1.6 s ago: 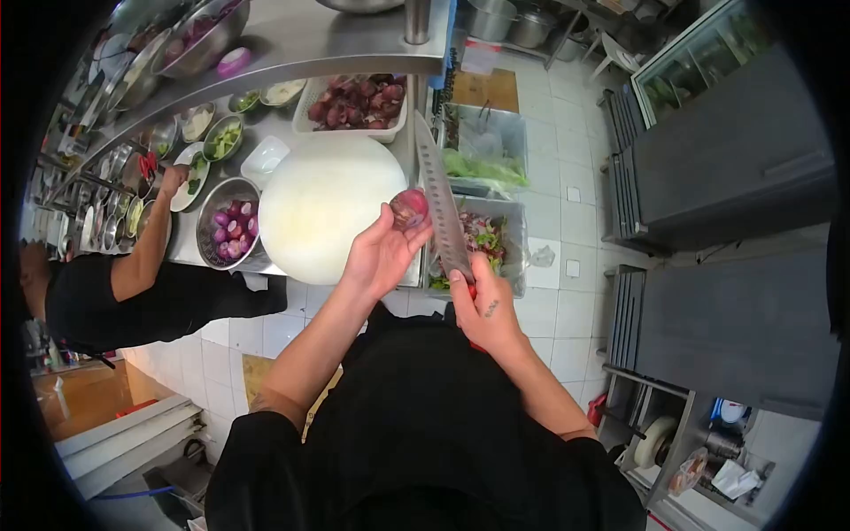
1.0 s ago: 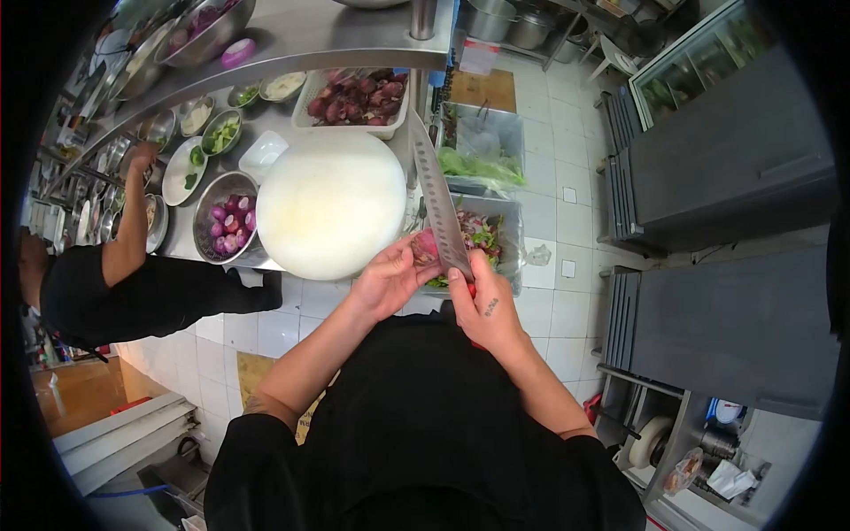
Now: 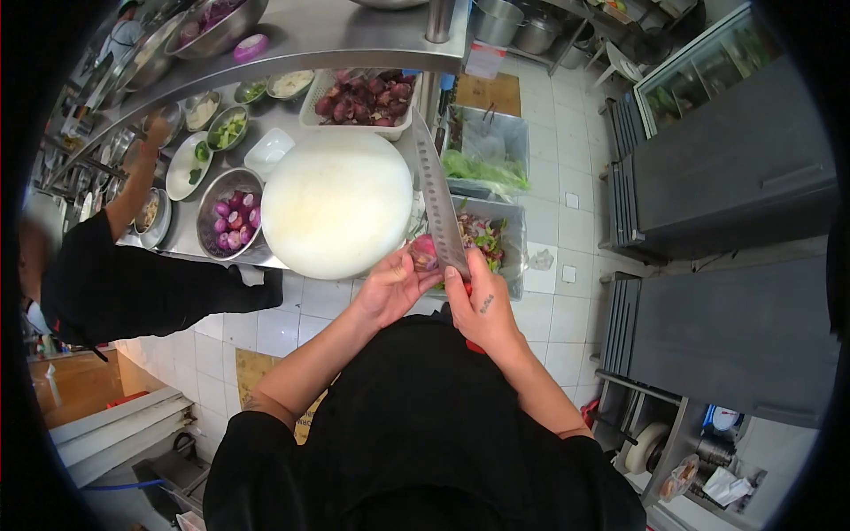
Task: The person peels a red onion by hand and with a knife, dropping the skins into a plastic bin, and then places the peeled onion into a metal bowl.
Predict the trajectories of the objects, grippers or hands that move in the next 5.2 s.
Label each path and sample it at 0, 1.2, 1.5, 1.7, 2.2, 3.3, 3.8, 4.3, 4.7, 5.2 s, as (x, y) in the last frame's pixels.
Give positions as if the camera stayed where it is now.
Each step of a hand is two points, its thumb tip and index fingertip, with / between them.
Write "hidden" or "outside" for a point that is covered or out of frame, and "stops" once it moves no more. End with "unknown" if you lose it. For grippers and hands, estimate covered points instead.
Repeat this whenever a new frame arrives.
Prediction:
red onion: (424, 252) (427, 248) (443, 226) (443, 228) (438, 231) (427, 223) (430, 251) (421, 245) (426, 241) (428, 241)
red-handled chef's knife: (442, 219) (477, 224) (432, 230) (420, 235) (493, 221) (450, 235) (445, 239) (444, 244) (409, 243) (449, 235)
left hand: (407, 257)/(432, 246) (409, 253)/(430, 235) (425, 237)/(437, 213) (434, 238)/(444, 216) (420, 230)/(444, 221) (402, 215)/(439, 217) (421, 252)/(432, 234) (423, 265)/(420, 228) (427, 271)/(421, 223) (428, 257)/(423, 221)
right hand: (448, 274)/(456, 268) (478, 250)/(478, 228) (455, 282)/(474, 232) (446, 285)/(466, 230) (489, 244)/(499, 221) (472, 272)/(452, 247) (468, 273)/(449, 248) (465, 283)/(453, 250) (438, 295)/(447, 242) (456, 262)/(455, 232)

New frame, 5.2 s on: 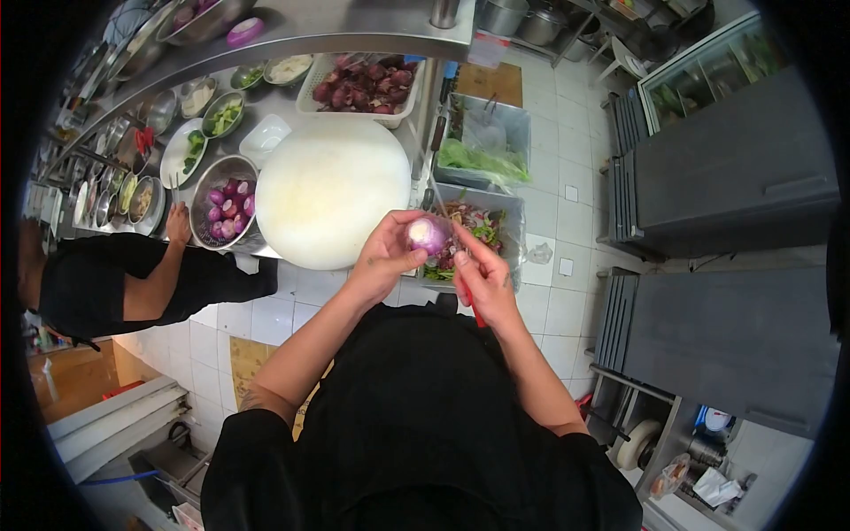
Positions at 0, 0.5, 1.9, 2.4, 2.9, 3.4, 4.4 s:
red onion: (426, 235) (442, 214) (437, 233) (435, 234) (440, 225) stops
red-handled chef's knife: (449, 228) (435, 218) (471, 222) (442, 220) (427, 224) stops
left hand: (427, 251)/(422, 213) (421, 220)/(434, 206) (419, 229)/(434, 213) (422, 230)/(442, 221) (417, 224)/(437, 216) (420, 232)/(435, 218) (415, 229)/(429, 211)
right hand: (456, 257)/(455, 225) (453, 269)/(474, 218) (470, 261)/(471, 225) (455, 270)/(466, 225) (450, 274)/(457, 226) stops

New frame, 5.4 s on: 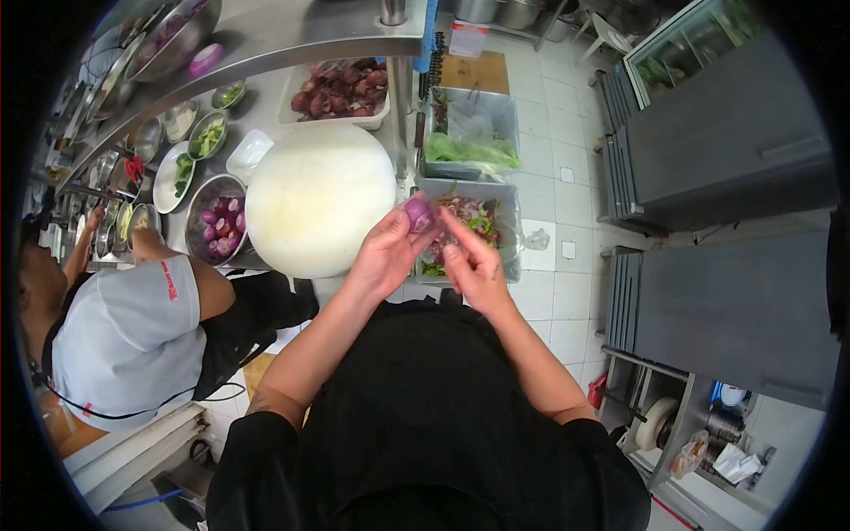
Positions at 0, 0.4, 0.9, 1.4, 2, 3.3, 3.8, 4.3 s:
red onion: (418, 215) (420, 213) (421, 206) (421, 211) (419, 208) (401, 214) (395, 214) (399, 223)
red-handled chef's knife: (440, 223) (418, 207) (406, 206) (469, 215) (402, 215) (391, 216) (442, 229) (429, 223)
left hand: (398, 210)/(423, 198) (404, 209)/(422, 197) (407, 215)/(421, 198) (402, 211)/(419, 189) (415, 225)/(411, 192) (405, 233)/(396, 197) (394, 223)/(391, 195) (406, 240)/(391, 202)
right hand: (446, 249)/(446, 212) (446, 251)/(460, 201) (437, 256)/(441, 206) (466, 235)/(477, 196) (434, 263)/(444, 210) (424, 268)/(427, 215) (441, 254)/(447, 208) (434, 245)/(435, 212)

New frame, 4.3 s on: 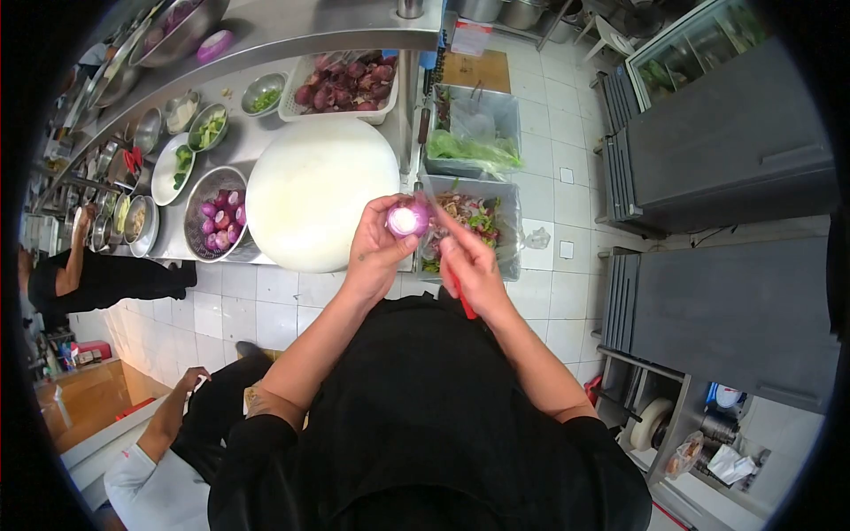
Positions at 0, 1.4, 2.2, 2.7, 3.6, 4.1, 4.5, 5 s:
red onion: (408, 218) (414, 229) (426, 219) stops
red-handled chef's knife: (437, 219) (407, 212) (412, 210) (462, 202) (429, 207) (408, 220) (410, 221) (447, 226)
left hand: (415, 235)/(400, 197) (398, 227)/(423, 205) (408, 216)/(430, 205) (408, 219)/(434, 214) (411, 214)/(426, 200) (414, 221)/(429, 210) (413, 222)/(430, 214) (404, 216)/(428, 211)
right hand: (443, 241)/(443, 208) (435, 269)/(441, 219) (439, 264)/(453, 211) (462, 239)/(464, 208) (455, 259)/(470, 208) (440, 269)/(449, 217) (443, 269)/(454, 214) (455, 257)/(460, 216)

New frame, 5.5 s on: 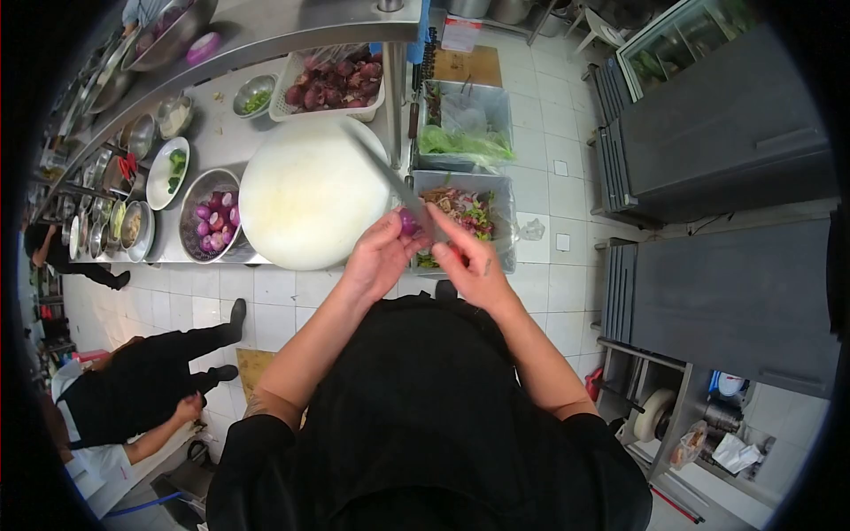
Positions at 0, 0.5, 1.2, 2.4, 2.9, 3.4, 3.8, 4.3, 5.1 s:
red onion: (409, 222) (416, 219) (409, 225) (409, 217) (409, 215) (407, 218) (410, 222) (425, 201) (419, 197)
red-handled chef's knife: (412, 200) (399, 215) (412, 204) (445, 202) (392, 222) (401, 218) (412, 208) (451, 201) (443, 204)
left hand: (393, 211)/(419, 205) (398, 219)/(417, 207) (400, 218)/(415, 202) (402, 214)/(412, 189) (402, 226)/(405, 198) (397, 222)/(406, 200) (408, 230)/(408, 198) (419, 205)/(424, 181) (407, 199)/(420, 186)
right hand: (436, 250)/(438, 206) (436, 264)/(435, 213) (439, 250)/(441, 204) (451, 238)/(448, 207) (435, 269)/(431, 217) (433, 267)/(439, 214) (436, 259)/(441, 214) (458, 235)/(472, 195) (452, 239)/(461, 195)

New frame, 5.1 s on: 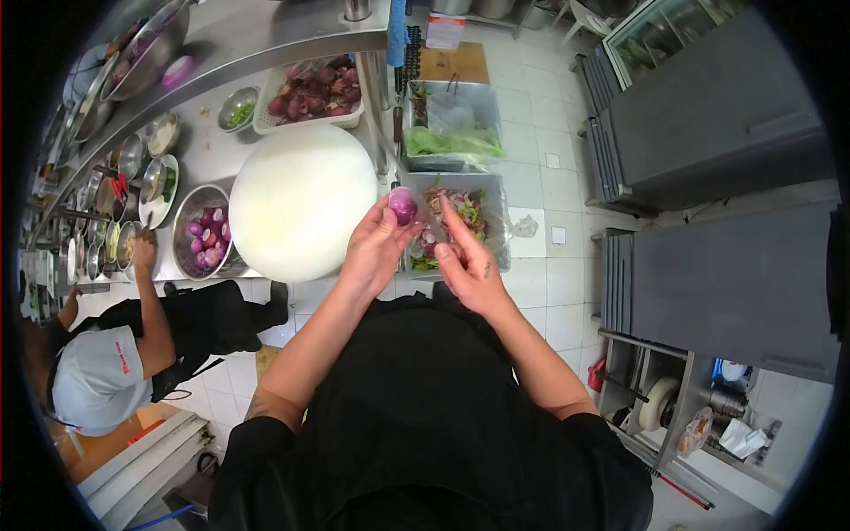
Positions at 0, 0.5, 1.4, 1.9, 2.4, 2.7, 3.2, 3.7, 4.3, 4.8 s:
red onion: (402, 206) (403, 211) (401, 218) (407, 219) (414, 225) (419, 213) (410, 223) (420, 220) (400, 213) (420, 205)
red-handled chef's knife: (426, 212) (430, 211) (423, 205) (391, 224) (463, 197) (414, 216) (450, 227) (406, 216) (428, 209) (405, 206)
left hand: (390, 210)/(403, 194) (388, 217)/(403, 198) (383, 218)/(405, 206) (402, 230)/(406, 200) (407, 226)/(416, 202) (406, 219)/(411, 196) (404, 223)/(412, 198) (399, 221)/(416, 203) (375, 215)/(406, 203) (427, 232)/(409, 187)
right hand: (437, 248)/(445, 202) (440, 249)/(443, 205) (437, 257)/(451, 206) (422, 271)/(428, 216) (462, 231)/(463, 202) (444, 263)/(459, 210) (456, 250)/(452, 212) (439, 265)/(446, 214) (447, 253)/(453, 207) (442, 261)/(449, 203)

